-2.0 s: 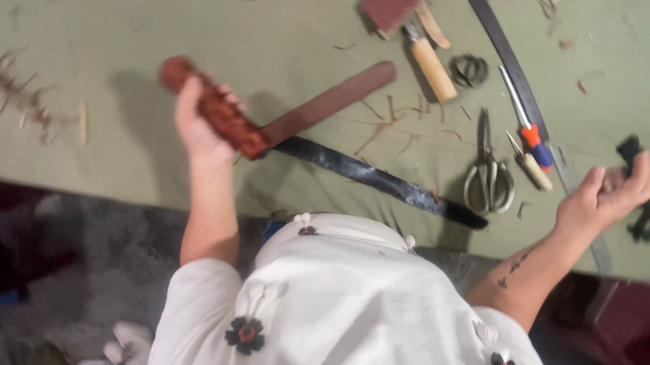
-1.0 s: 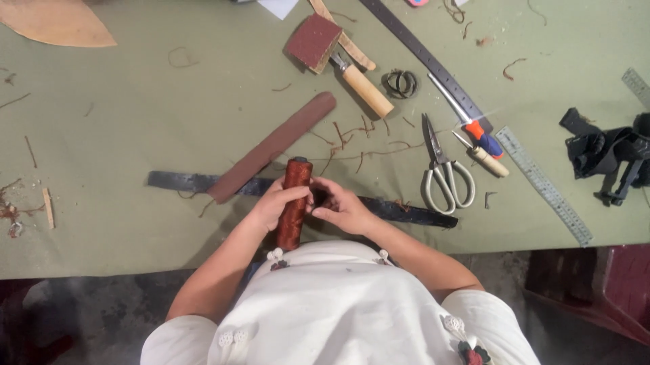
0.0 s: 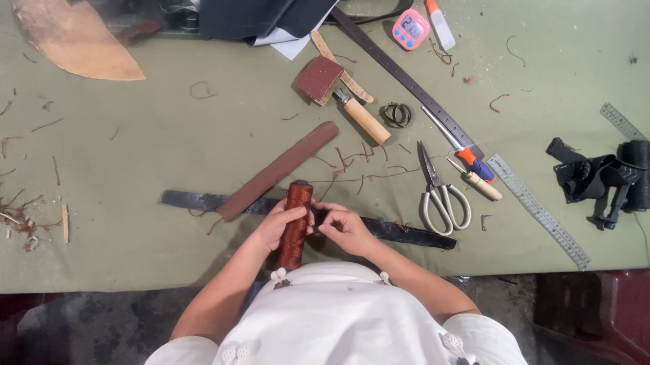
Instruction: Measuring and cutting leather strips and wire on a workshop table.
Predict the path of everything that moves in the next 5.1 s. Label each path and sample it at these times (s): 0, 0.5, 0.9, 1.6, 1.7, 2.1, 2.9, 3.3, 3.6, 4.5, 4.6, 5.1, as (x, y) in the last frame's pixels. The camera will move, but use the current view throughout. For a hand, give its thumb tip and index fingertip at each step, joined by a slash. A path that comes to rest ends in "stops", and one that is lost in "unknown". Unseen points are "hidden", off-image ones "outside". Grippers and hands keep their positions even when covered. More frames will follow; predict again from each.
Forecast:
spool of copper-brown thread: (296, 225) (290, 225) (286, 224) (290, 225) (291, 225) (297, 228) (293, 227) (216, 192) (228, 200) (312, 228) (304, 224) (312, 232)
left hand: (308, 208)/(308, 204) (292, 203)/(307, 201) (270, 191)/(306, 198) (286, 198)/(308, 200) (287, 198)/(308, 200) (304, 216)/(312, 207) (296, 214)/(308, 210) (207, 171)/(223, 173) (217, 173)/(234, 178) (322, 206)/(327, 193) (316, 209)/(318, 199) (333, 232)/(334, 216)
right hand: (318, 227)/(324, 232) (316, 224)/(328, 236) (293, 231)/(304, 214) (312, 232)/(325, 242) (315, 236)/(328, 243) (364, 224)/(368, 221) outside outside (575, 183)/(637, 174) (327, 235)/(335, 178) (345, 225)/(339, 202) (327, 253)/(323, 211)

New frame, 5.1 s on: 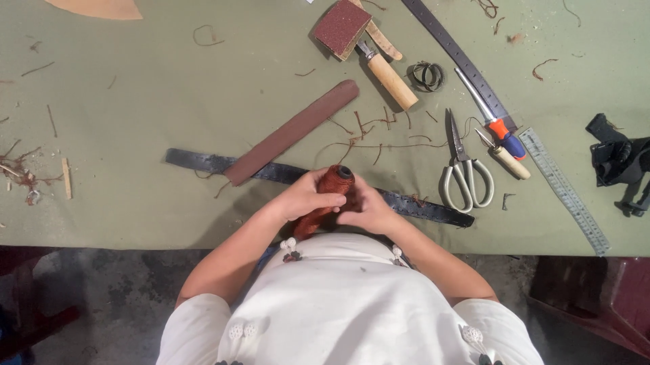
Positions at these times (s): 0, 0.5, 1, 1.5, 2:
spool of copper-brown thread: (323, 201) (301, 207) (240, 167) (245, 154) (322, 203)
left hand: (346, 203)/(346, 185) (324, 221)/(333, 199) (232, 141)/(260, 128) (219, 135)/(239, 129) (332, 190)/(339, 163)
right hand: (337, 223)/(335, 179) (390, 175)/(406, 192) (497, 156)/(505, 161) (465, 152)/(471, 145) (328, 238)/(321, 205)

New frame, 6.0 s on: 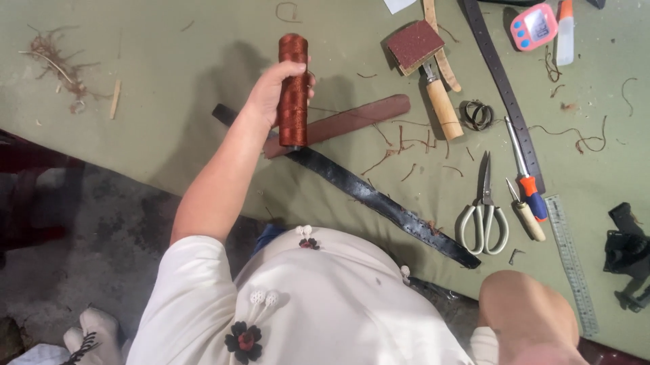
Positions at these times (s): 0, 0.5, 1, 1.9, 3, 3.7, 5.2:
spool of copper-brown thread: (294, 91) (312, 107) (346, 184) (328, 172) (327, 140) (346, 154) (359, 174)
white-handled scissors: (484, 207) (484, 207) (484, 207) (484, 207) (395, 214) (380, 214) (385, 212)
left hand: (304, 67)/(306, 65) (302, 72)/(321, 85) (359, 163)/(364, 158) (321, 144)/(350, 141) (317, 106)/(350, 103) (341, 121)/(372, 119) (383, 173)/(379, 149)

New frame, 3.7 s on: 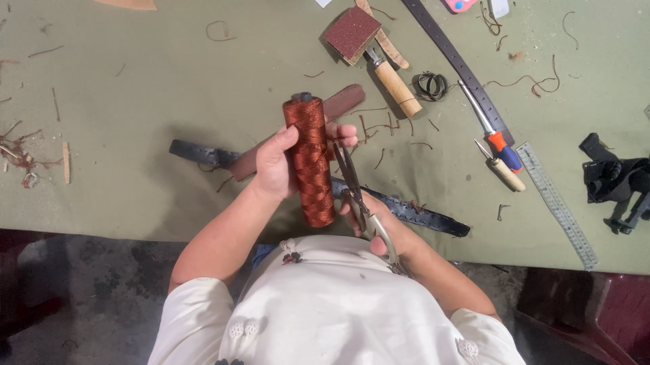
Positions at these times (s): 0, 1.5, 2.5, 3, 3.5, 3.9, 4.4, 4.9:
spool of copper-brown thread: (310, 160) (335, 174) (256, 151) (247, 155) (334, 190) (352, 185) (471, 125) (508, 93)
white-handled scissors: (363, 208) (367, 205) (430, 169) (427, 169) (420, 170) stops
length of brown thread: hidden (412, 102) (394, 107) (371, 112) (360, 116) (357, 115) (362, 112) (186, 159)
left hand: (296, 129)/(327, 119) (354, 168)/(345, 145) (253, 123)/(259, 129) (235, 131)/(239, 132) (351, 183)/(337, 171) (344, 185)/(337, 156) (164, 127)/(161, 112) (65, 135)/(76, 131)
right hand: (388, 257)/(342, 211) (389, 252)/(350, 208) (415, 186)/(440, 171) (418, 191)/(447, 168) (351, 229)/(355, 192) (339, 220)/(347, 197) (459, 151)/(488, 130) (488, 124)/(526, 102)

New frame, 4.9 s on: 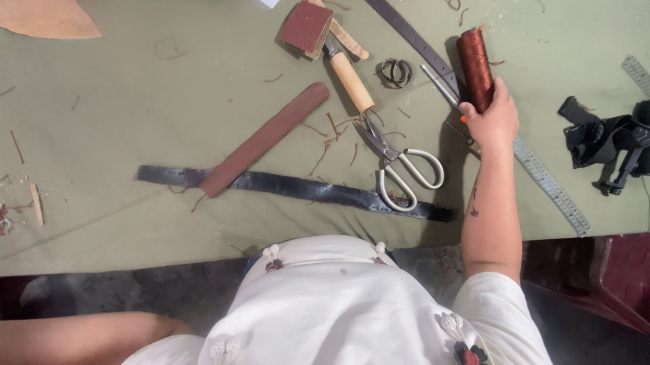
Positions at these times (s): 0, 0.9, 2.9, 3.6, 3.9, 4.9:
spool of copper-brown thread: (476, 73) (472, 90) stops
length of brown thread: (152, 193) (256, 182) (223, 169) (213, 175) (215, 173) (222, 173)
left hand: (17, 193)/(29, 186) (83, 206)/(92, 195) outside (341, 209)/(343, 172) (334, 203)/(344, 194) (204, 186)/(202, 185)
right hand: (462, 105)/(497, 78) (335, 150)/(336, 130) (484, 139)/(471, 140) (348, 198)/(345, 196) (338, 202)/(335, 202) (311, 153)/(307, 137)

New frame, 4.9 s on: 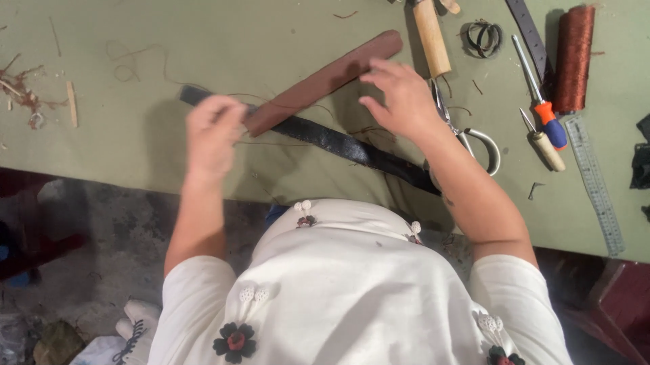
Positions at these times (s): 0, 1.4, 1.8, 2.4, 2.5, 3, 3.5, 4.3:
brown leather strip: (323, 83) (428, 95) (425, 124) (413, 148) (413, 145) (408, 160) (410, 113) (409, 114)
length of brown thread: (264, 99) (283, 69) (267, 68) (261, 67) (261, 67) (260, 67) (255, 63) (253, 64)
left hand: (243, 109)/(240, 107) (182, 61)/(183, 59) (334, 105)/(333, 106) (353, 111)/(354, 114) (353, 116)/(354, 118) (358, 135)/(359, 137) (338, 93)/(339, 96) (332, 96)/(333, 99)
right hand: (364, 98)/(363, 79) (446, 119)/(461, 100) (446, 140)/(456, 112) (429, 160)/(433, 135) (432, 160)/(436, 135) (429, 170)/(435, 140) (529, 133)/(547, 121) (527, 139)/(546, 130)

